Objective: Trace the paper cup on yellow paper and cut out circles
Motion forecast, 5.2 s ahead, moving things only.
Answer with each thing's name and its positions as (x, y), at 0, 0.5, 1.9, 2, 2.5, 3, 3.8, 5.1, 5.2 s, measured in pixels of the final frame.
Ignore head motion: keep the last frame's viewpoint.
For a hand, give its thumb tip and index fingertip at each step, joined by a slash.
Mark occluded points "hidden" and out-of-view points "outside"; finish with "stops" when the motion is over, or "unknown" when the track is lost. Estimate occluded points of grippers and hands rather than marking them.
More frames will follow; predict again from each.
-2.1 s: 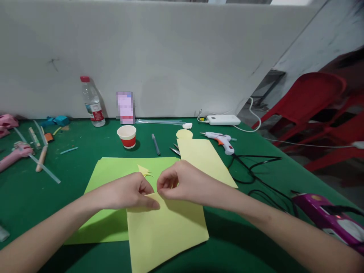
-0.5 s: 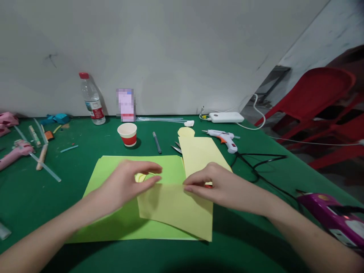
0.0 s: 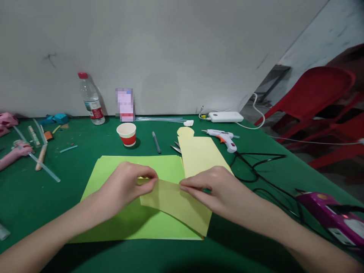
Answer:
yellow paper sheet (foldable rectangle): (177, 202) (176, 205) (176, 183) (176, 185) (177, 187) (166, 187) (157, 240) (162, 237) (162, 237)
left hand: (153, 181)/(157, 186) (169, 182)/(169, 186) (162, 182)/(164, 178) (160, 182)/(163, 178) (161, 185)/(164, 182) (163, 183)/(157, 195) (168, 224)/(144, 220) (168, 214)/(144, 215) (169, 215)/(144, 216)
right hand: (183, 187)/(183, 203) (180, 181)/(180, 189) (196, 166)/(202, 185) (196, 166)/(201, 184) (196, 166)/(204, 181) (194, 174)/(200, 183) (165, 216)/(165, 220) (166, 203)/(162, 207) (166, 203)/(163, 208)

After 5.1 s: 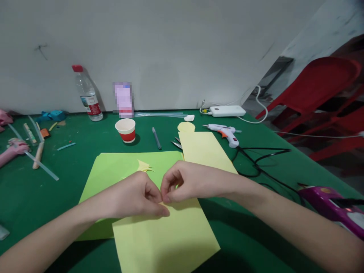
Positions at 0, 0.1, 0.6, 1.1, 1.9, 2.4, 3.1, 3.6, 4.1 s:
yellow paper sheet (foldable rectangle): (165, 237) (165, 237) (164, 245) (170, 236) (181, 199) (173, 195) (180, 183) (175, 195) (188, 182)
left hand: (170, 213)/(145, 214) (171, 214)/(145, 216) (167, 235)/(141, 243) (169, 218)/(143, 225) (134, 150)/(142, 156) (160, 181)/(166, 184) (138, 145)/(144, 144) (158, 177)/(160, 179) (130, 137)/(133, 139)
right hand: (168, 201)/(164, 206) (168, 202)/(165, 207) (196, 207)/(199, 206) (176, 206)/(179, 211) (190, 170)/(190, 175) (178, 181)/(171, 194) (196, 162)/(192, 170) (180, 180)/(170, 186) (202, 158)/(193, 164)

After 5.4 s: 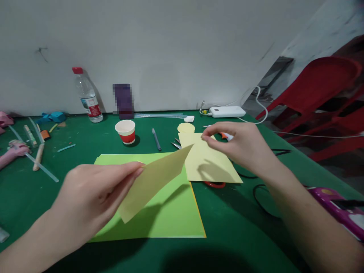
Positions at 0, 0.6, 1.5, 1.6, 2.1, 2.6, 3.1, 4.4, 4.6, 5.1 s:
yellow paper sheet (foldable rectangle): (155, 177) (166, 210) (163, 177) (163, 180) (174, 182) (175, 187) (161, 200) (165, 208) (165, 209) (172, 189)
left hand: (137, 177)/(145, 175) (164, 196)/(166, 205) (149, 158)/(153, 156) (153, 160)/(153, 165) (148, 161)/(146, 166) (157, 195)/(156, 197) (149, 173)/(149, 179) (165, 194)/(164, 197) (164, 193)/(163, 196) (163, 180)/(166, 192)
right hand: (204, 138)/(205, 142) (172, 186)/(169, 193) (178, 153)/(184, 165) (174, 155)/(182, 168) (192, 137)/(190, 146) (178, 163)/(177, 170) (181, 182)/(167, 184) (186, 186)/(179, 198) (186, 186)/(177, 195) (195, 164)/(193, 173)

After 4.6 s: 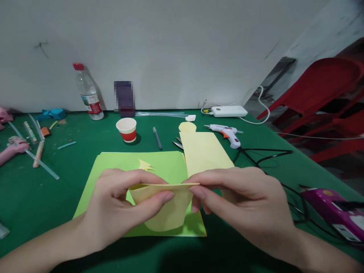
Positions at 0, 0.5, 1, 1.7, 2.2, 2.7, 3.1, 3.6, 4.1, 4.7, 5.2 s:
yellow paper sheet (foldable rectangle): (169, 207) (175, 187) (169, 217) (170, 252) (170, 243) (171, 242) (180, 237) (218, 178) (175, 217) (172, 192) (182, 183)
left hand: (167, 191)/(166, 194) (166, 178)/(169, 190) (173, 192)/(143, 197) (182, 238)/(148, 230) (179, 222)/(138, 211) (183, 222)/(141, 216) (189, 202)/(165, 217) (155, 189)/(145, 213) (171, 194)/(150, 210) (165, 179)/(172, 184) (154, 170)/(157, 174)
right hand: (190, 185)/(182, 193) (199, 162)/(198, 171) (186, 164)/(182, 169) (178, 218)/(197, 233) unknown

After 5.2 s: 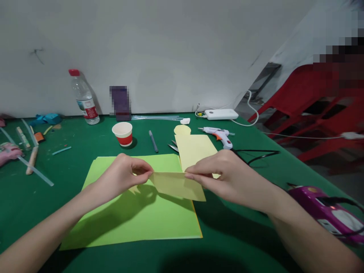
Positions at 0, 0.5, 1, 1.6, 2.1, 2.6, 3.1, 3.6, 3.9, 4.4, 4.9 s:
yellow paper sheet (foldable rectangle): (177, 186) (172, 180) (174, 194) (173, 179) (164, 194) (172, 190) (172, 178) (165, 176) (169, 170) (173, 224) (174, 231)
left hand: (151, 174)/(153, 178) (161, 181)/(158, 192) (158, 192)/(163, 200) (156, 177)/(161, 184) (158, 183)/(164, 187) unknown

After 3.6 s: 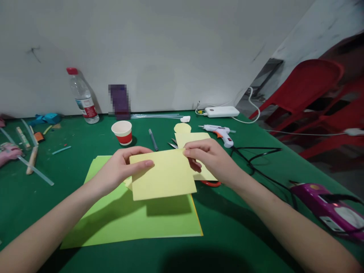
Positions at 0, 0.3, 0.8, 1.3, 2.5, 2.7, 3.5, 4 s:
yellow paper sheet (foldable rectangle): (163, 174) (168, 168) (173, 222) (173, 230) (148, 191) stops
red and white paper cup: (122, 133) (122, 133) (122, 133) (122, 133) (122, 133) (121, 133) (138, 187) (138, 188)
left hand: (154, 161)/(154, 158) (152, 157)/(155, 153) (140, 187)/(154, 178) (172, 206)/(181, 187) (156, 225)/(164, 210) (155, 229)/(163, 213) (160, 269)/(163, 265) (154, 245)/(158, 238)
right hand: (184, 153)/(196, 167) (181, 145)/(193, 157) (182, 198)/(191, 205) (185, 202)/(193, 210) (129, 135)/(131, 130) (123, 135)/(125, 130) (154, 197)/(144, 174) (149, 200)/(139, 180)

